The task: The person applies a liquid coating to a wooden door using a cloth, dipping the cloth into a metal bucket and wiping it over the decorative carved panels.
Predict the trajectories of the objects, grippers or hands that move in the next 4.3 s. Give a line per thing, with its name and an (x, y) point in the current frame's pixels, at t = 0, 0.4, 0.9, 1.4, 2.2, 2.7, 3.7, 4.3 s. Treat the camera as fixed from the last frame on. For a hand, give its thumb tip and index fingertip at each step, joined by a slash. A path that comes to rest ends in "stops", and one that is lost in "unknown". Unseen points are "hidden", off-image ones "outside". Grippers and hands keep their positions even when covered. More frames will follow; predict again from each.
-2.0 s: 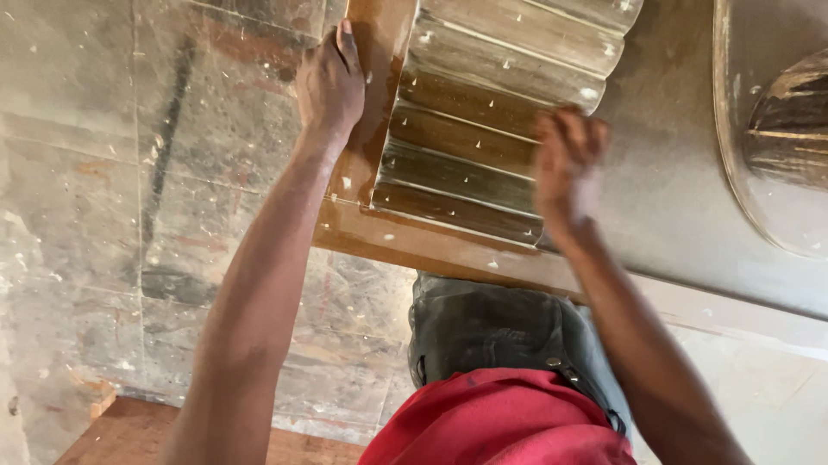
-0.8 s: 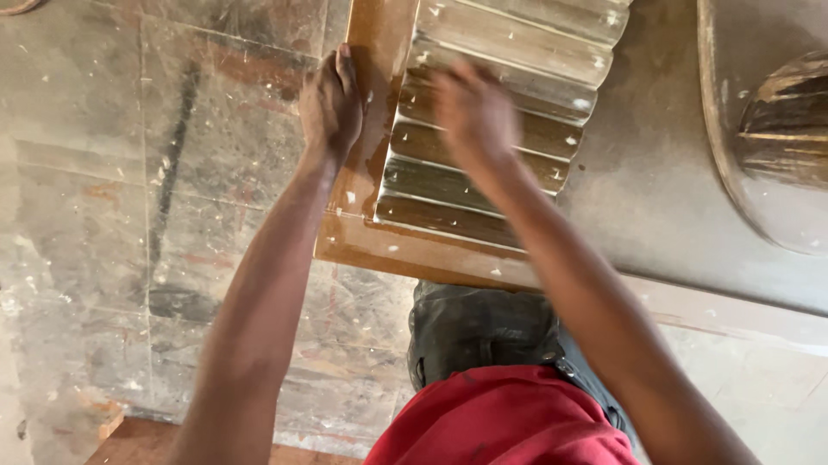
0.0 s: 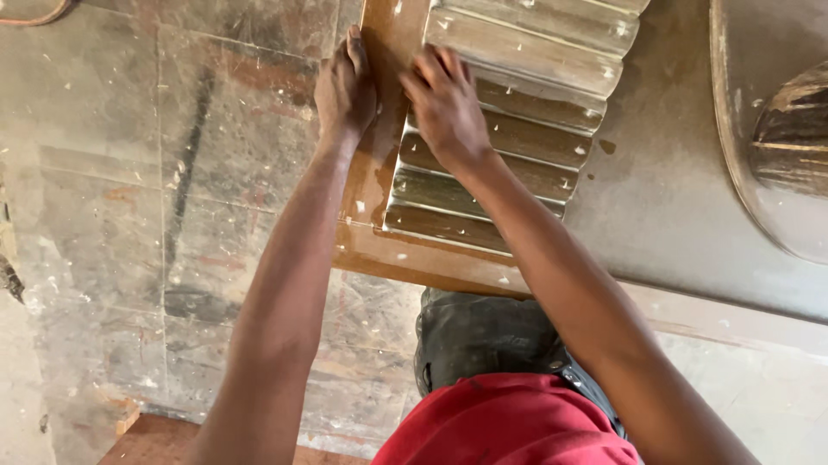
brown stained cloth: (422, 67) (573, 100) (430, 26) (632, 84) (603, 71) (483, 13) outside hidden
left hand: (356, 43)/(349, 27) (344, 25)/(351, 30) (347, 32)/(353, 40) (357, 28)/(355, 29) (363, 32)/(358, 34) (356, 6)/(356, 10) outside/(360, 2) outside/(356, 11)
right hand: (425, 92)/(407, 69) (577, 102)/(572, 90) (424, 39)/(427, 17) (639, 79)/(642, 65) (607, 92)/(602, 66) (485, 28)/(475, 16) (435, 6)/outside outside

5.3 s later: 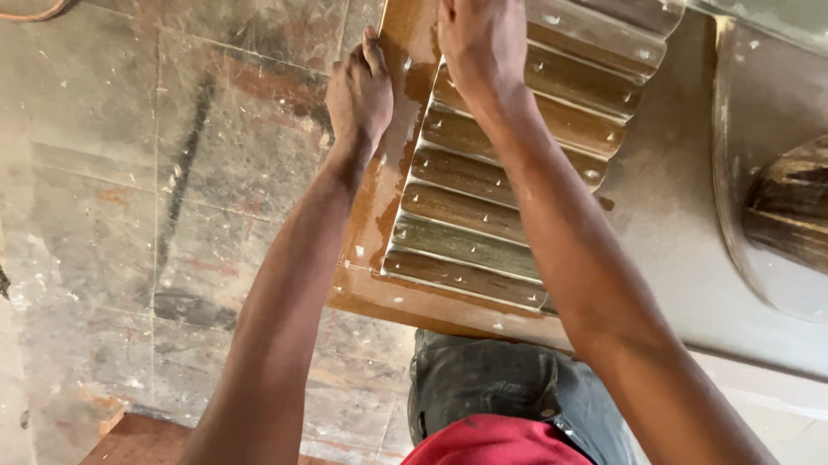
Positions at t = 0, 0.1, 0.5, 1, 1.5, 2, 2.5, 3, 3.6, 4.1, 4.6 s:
brown stained cloth: hidden hidden (643, 65) hidden hidden hidden hidden outside outside (681, 9) (702, 34)
left hand: (366, 39)/(374, 48) (370, 42)/(378, 54) (375, 46)/(371, 49) (371, 39)/(371, 57) (370, 43)/(369, 61) (364, 42)/(367, 71) (366, 47)/(371, 69) (362, 46)/(362, 66) (367, 41)/(373, 64) (363, 45)/(374, 76) (367, 46)/(372, 73)
right hand: outside outside (636, 82)/(634, 53) (528, 16)/outside (562, 22)/(561, 9) (521, 1)/outside (591, 8)/(590, 1) (603, 1)/outside outside (684, 10)/(678, 0) (699, 47)/(685, 35)

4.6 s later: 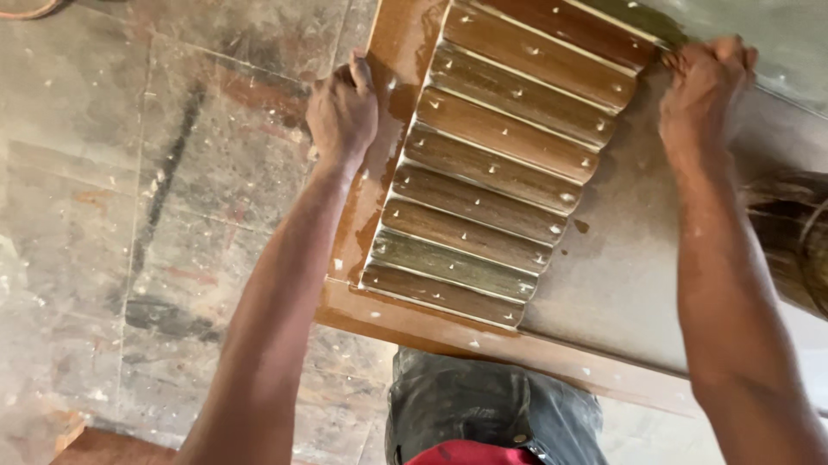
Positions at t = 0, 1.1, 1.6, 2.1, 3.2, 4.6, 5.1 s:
brown stained cloth: (686, 58) (619, 36) (605, 58) hidden (375, 156) (529, 361) (422, 355)
left hand: (355, 58)/(360, 84) (348, 57)/(354, 83) (341, 61)/(354, 79) (330, 69)/(336, 61) (227, 240)/(273, 216) unknown
right hand: (682, 71)/(670, 59) (617, 75)/(622, 29) (613, 88)/(604, 47) (422, 52)/(404, 20) (394, 177)/(356, 142) (514, 388)/(501, 355) (416, 384)/(387, 366)

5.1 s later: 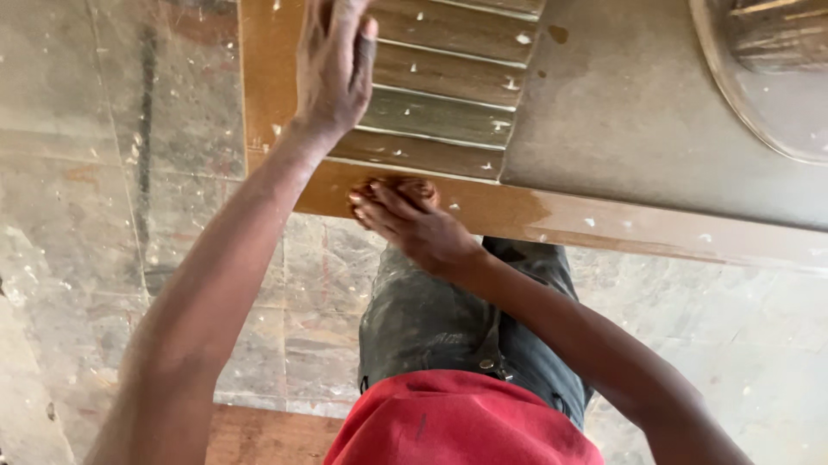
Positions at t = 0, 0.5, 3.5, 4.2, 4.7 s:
brown stained cloth: (395, 195) (528, 138) (593, 218) outside outside
metal bucket: (783, 28) (783, 28) (783, 28) (783, 28) outside
left hand: (361, 25)/outside (444, 43)/(450, 20) outside (519, 127)/(535, 99) (786, 67)/outside
right hand: (397, 235)/(353, 207) (524, 169)/(505, 148) (585, 229)/(574, 221) outside outside

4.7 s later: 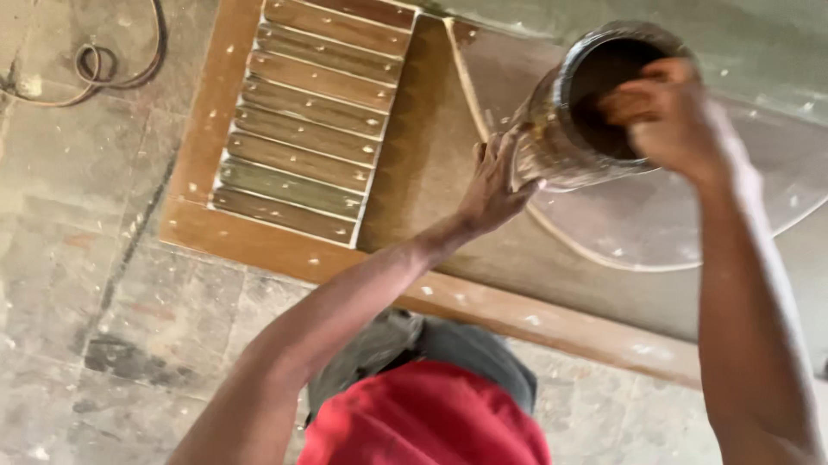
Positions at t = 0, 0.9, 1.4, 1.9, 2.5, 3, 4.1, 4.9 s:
brown stained cloth: (624, 103) (660, 84) (695, 77) (726, 119) (569, 297) (403, 270) (775, 393) (761, 372)
metal bucket: (599, 110) (657, 66) (644, 83) (536, 142) stops
left hand: (543, 182)/(524, 123) (649, 140)/(564, 89) (575, 145)/(553, 100) (541, 169)/(544, 123) (373, 212)/(366, 184) (324, 194)/(319, 169) (615, 280)/(633, 259) (514, 270)/(529, 255)
right hand: (654, 134)/(646, 75) (693, 73)/(666, 68) (706, 106)/(648, 95) (721, 154)/(701, 103) (554, 294)/(553, 286) (376, 280)/(381, 274) (772, 399)/(774, 399) (786, 402)/(746, 375)

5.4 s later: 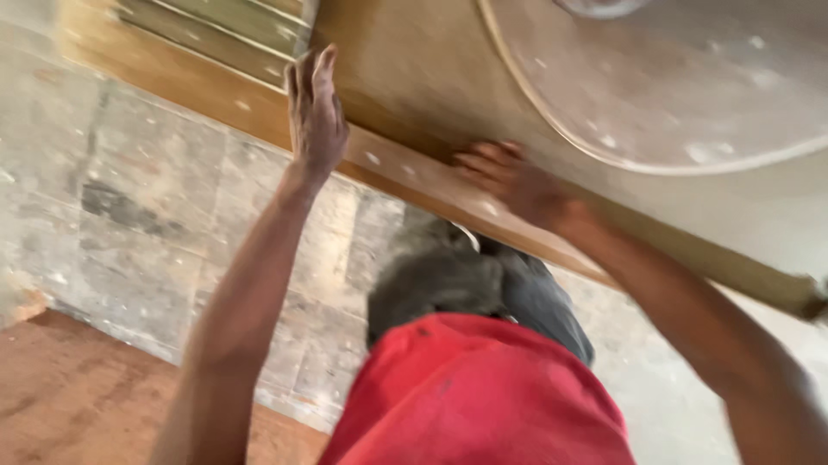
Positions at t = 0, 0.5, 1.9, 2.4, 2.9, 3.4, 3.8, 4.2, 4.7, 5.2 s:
brown stained cloth: (481, 160) (390, 105) (214, 40) (518, 197) outside outside (656, 274) (491, 160) outside (239, 42)
left hand: (328, 83)/(329, 47) (257, 61)/(249, 29) (188, 69)/(147, 32) (344, 125)/(346, 95) (629, 228)/(670, 212) (685, 250)/(729, 234) (550, 255)/(564, 232) (428, 219)/(418, 196) (245, 105)/(201, 76) (236, 75)/(201, 45)
right hand: (497, 183)/(460, 166) (389, 150)/(364, 107) (197, 93)/(183, 51) (499, 223)/(513, 180) (816, 337)/outside outside (654, 307)/(656, 268) (520, 191)/(470, 176) (227, 27)/(185, 24) (256, 88)/(223, 55)

